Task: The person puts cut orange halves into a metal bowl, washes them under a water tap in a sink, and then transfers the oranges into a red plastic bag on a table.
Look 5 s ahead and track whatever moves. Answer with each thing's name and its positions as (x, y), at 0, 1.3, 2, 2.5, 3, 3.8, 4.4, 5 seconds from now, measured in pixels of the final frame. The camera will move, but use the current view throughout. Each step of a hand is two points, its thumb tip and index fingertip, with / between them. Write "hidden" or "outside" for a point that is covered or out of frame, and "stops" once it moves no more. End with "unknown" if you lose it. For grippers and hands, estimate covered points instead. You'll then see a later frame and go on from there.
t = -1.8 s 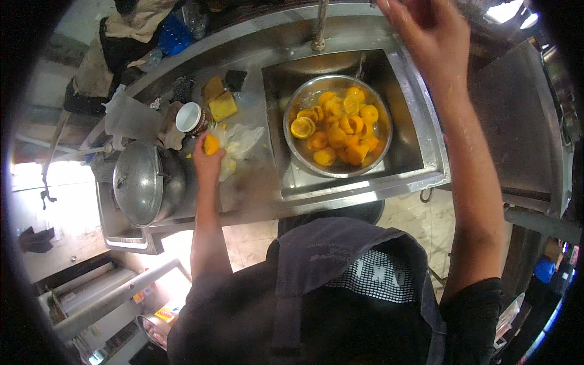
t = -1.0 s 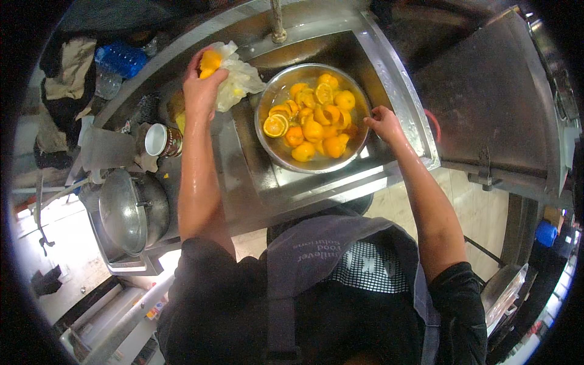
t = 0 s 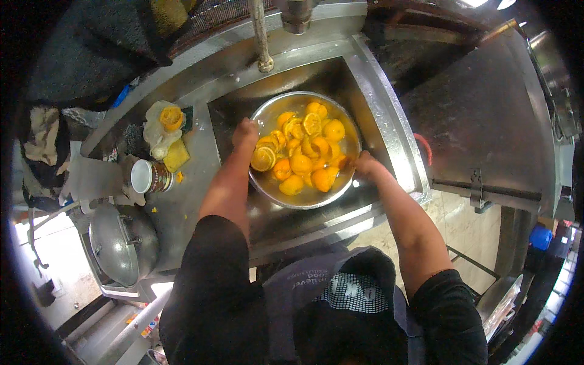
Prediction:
metal bowl of orange halves: (302, 151) (258, 176) (253, 172) (243, 171) (228, 199) stops
printed paper cup: (151, 176) (151, 176) (149, 114) (145, 116) hidden hidden hidden hidden
left hand: (254, 121)/(249, 123) (171, 148)/(167, 151) (147, 123)/(144, 124) (135, 106)/(132, 102) (187, 189)/(195, 138) (380, 259)/(383, 250) (409, 254)/(415, 251) (392, 221)/(397, 209)
right hand: (345, 166)/(352, 165) (353, 166)/(352, 140) (306, 194)/(318, 163) (306, 209)/(309, 186) (410, 265)/(418, 257) (346, 308)/(343, 308) (321, 329)/(322, 330) (383, 315)/(383, 316)

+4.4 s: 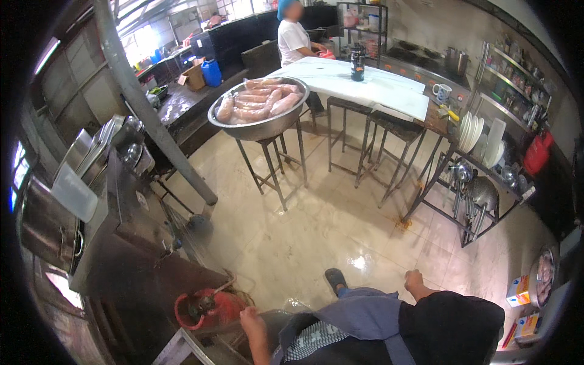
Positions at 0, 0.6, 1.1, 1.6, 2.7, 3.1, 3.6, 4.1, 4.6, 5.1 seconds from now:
left hand: (261, 314)/(256, 308) (261, 313)/(251, 311) (220, 243)/(216, 242) (254, 222)/(249, 221) (227, 251)/(228, 255) (223, 246)/(224, 248) (216, 174)/(216, 174) (203, 152)/(205, 153) (230, 125)/(233, 126) (182, 162)/(182, 167)
right hand: (408, 282)/(409, 279) (361, 229)/(363, 223) (333, 242)/(339, 238) (359, 278)/(367, 278) (370, 246)/(374, 243) (293, 206)/(295, 201) (308, 216)/(312, 218) (270, 175)/(274, 177) (268, 146)/(272, 148) (245, 105)/(247, 107)

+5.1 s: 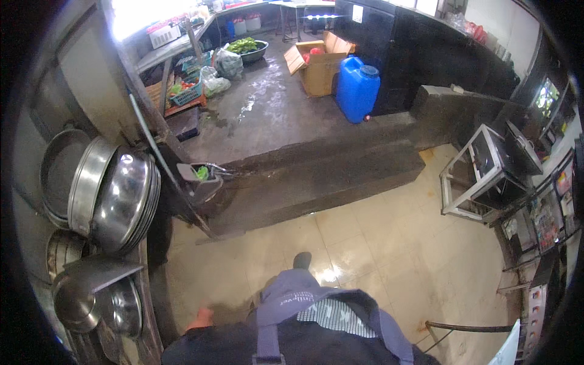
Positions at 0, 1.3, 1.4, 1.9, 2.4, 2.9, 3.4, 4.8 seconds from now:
left hand: (214, 308)/(211, 311) (236, 188)/(234, 191) (242, 195)/(240, 197) (195, 78)/(194, 78) (225, 58)/(223, 61) (222, 61)/(219, 62) (245, 33)/(244, 34) (365, 11)/(366, 12)
right hand: (381, 287)/(382, 284) (340, 108)/(341, 109) (327, 100)/(327, 101) (313, 52)/(316, 57) (327, 72)/(331, 75) (291, 26)/(290, 25) (317, 44)/(317, 45) (378, 36)/(377, 37)

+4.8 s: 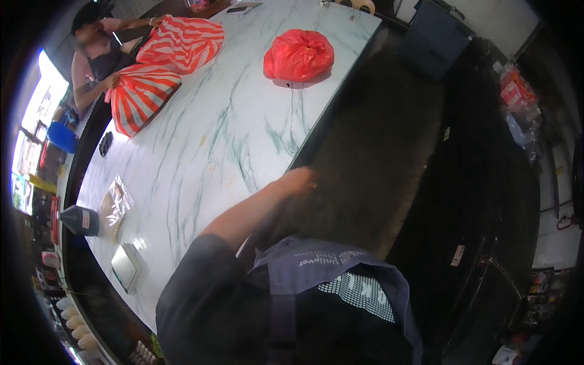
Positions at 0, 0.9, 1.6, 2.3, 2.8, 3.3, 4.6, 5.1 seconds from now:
red plastic bag of oranges: (298, 57) (302, 53) (272, 107) (216, 196) (122, 231) (143, 260) (171, 258) (154, 262)
whole yellowish orange: hidden hidden hidden hidden hidden hidden (191, 265) (160, 272)
left hand: (313, 187)/(312, 180) (295, 57)/(290, 54) (212, 133)/(207, 135) (217, 246)/(215, 243) (97, 277)/(98, 273) (136, 309)/(127, 312) (192, 274)/(184, 278) (164, 266)/(161, 268)
right hand: (382, 283)/(379, 285) (336, 47)/(330, 37) (285, 57)/(293, 65) (220, 147)/(227, 158) (140, 92)/(150, 110) (153, 215)/(154, 223) (171, 225)/(158, 229) (174, 216)/(151, 215)

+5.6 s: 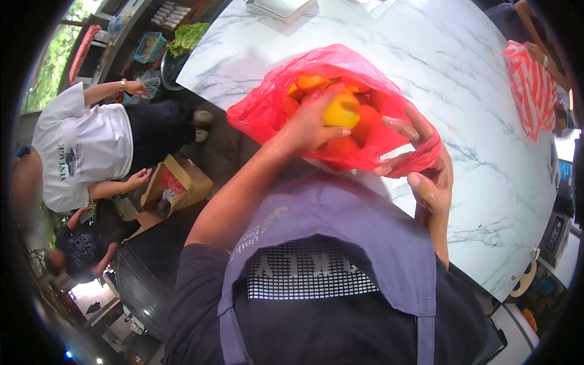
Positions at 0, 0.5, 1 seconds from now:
whole yellowish orange: (341, 109) (320, 124) (320, 122)
left hand: (346, 128)/(342, 88) (316, 137)/(310, 113) (313, 126)/(301, 101)

